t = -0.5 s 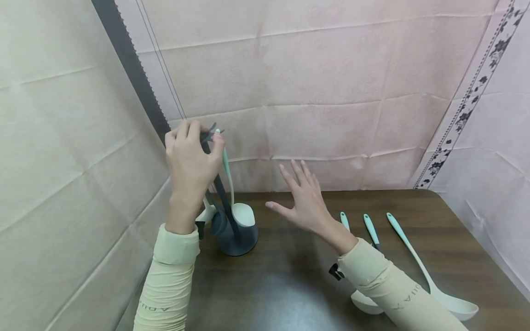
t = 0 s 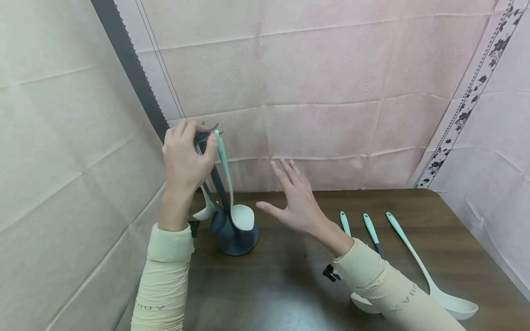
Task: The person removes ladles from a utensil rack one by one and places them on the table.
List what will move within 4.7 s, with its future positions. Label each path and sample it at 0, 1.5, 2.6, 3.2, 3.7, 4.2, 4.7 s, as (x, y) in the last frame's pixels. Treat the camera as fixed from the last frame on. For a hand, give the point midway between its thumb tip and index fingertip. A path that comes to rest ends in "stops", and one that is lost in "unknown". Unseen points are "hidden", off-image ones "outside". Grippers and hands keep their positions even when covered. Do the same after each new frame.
white ladle with mint handle: (230, 187) (229, 189) (229, 191) (228, 192) (231, 193) (239, 195) (245, 194)
right hand: (263, 182) (236, 166) (219, 158) (217, 161) (221, 164) (224, 169) (229, 171)

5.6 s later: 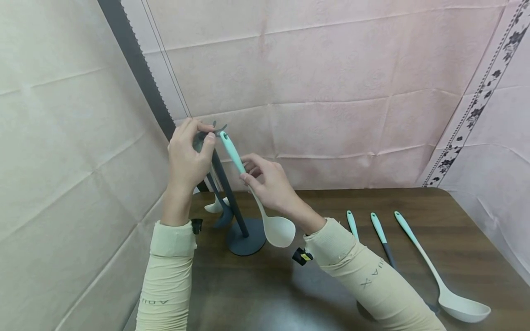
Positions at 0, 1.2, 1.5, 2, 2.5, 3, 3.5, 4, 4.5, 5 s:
white ladle with mint handle: (255, 194) (257, 194) (259, 193) (260, 194) (264, 193) (265, 194) (272, 192) (274, 192) (278, 193) (285, 194)
right hand: (237, 170) (239, 169) (240, 168) (241, 167) (246, 164) (248, 166) (256, 165) (261, 166) (267, 166) (274, 167)

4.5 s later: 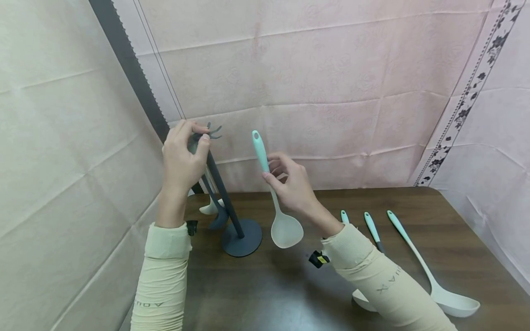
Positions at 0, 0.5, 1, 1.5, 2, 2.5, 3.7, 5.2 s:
dark grey utensil rack: (228, 201) (228, 202) (226, 202) (227, 203) (229, 203) (223, 204) (215, 203) (216, 203)
white ladle with mint handle: (273, 193) (280, 194) (286, 197) (289, 201) (290, 202) (291, 204) (304, 213) (317, 231)
white ladle with mint handle: (207, 185) (207, 185) (207, 185) (207, 185) (220, 207) (213, 175) (216, 168) (215, 170)
right hand: (262, 167) (269, 168) (274, 171) (278, 175) (280, 177) (284, 177) (298, 183) (313, 198)

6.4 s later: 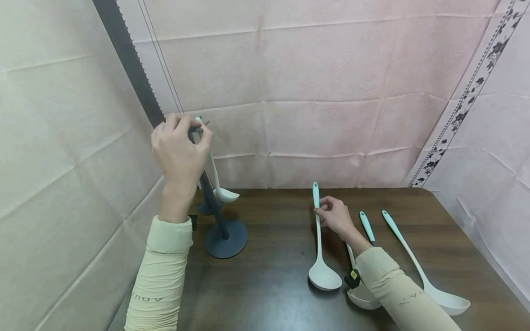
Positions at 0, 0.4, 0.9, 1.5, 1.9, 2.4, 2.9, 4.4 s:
white ladle with mint handle: (319, 239) (320, 242) (320, 245) (321, 248) (322, 251) stops
white ladle with mint handle: (214, 166) (214, 166) (214, 166) (214, 166) (214, 166) (214, 166) (214, 166) (228, 173)
right hand: (314, 207) (315, 210) (315, 214) (316, 218) (317, 220) stops

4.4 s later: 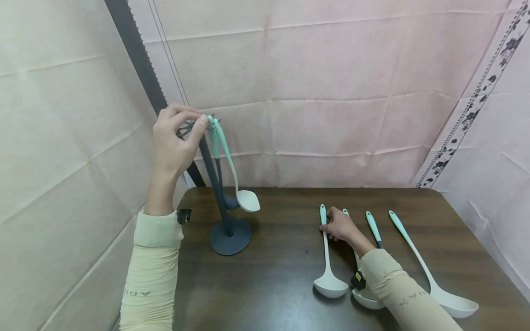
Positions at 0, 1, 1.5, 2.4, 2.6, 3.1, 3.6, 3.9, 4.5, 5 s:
white ladle with mint handle: (233, 169) (233, 169) (233, 169) (233, 169) (233, 169) (233, 169) (233, 169) (236, 172) (242, 178) (242, 178)
left hand: (203, 121) (212, 119) (213, 119) (212, 118) (212, 119) (212, 119) (212, 120) (213, 121) (219, 122) (220, 123)
right hand: (321, 221) (316, 207) (311, 207) (299, 204) (296, 204) (291, 204) (284, 201) (279, 201) (267, 193) (256, 188)

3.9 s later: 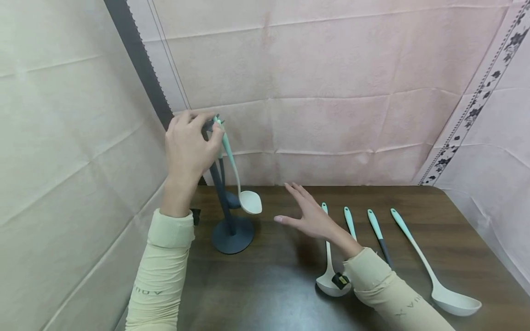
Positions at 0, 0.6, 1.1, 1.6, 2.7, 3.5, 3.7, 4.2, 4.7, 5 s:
white ladle with mint handle: (236, 171) (242, 177) (242, 177) (240, 174) (240, 174) (240, 175) (242, 175) (242, 178) (247, 183) (249, 183)
right hand: (279, 200) (267, 192) (256, 187) (249, 177) (230, 160) (227, 150) (227, 143) (226, 136) (228, 139) (230, 139)

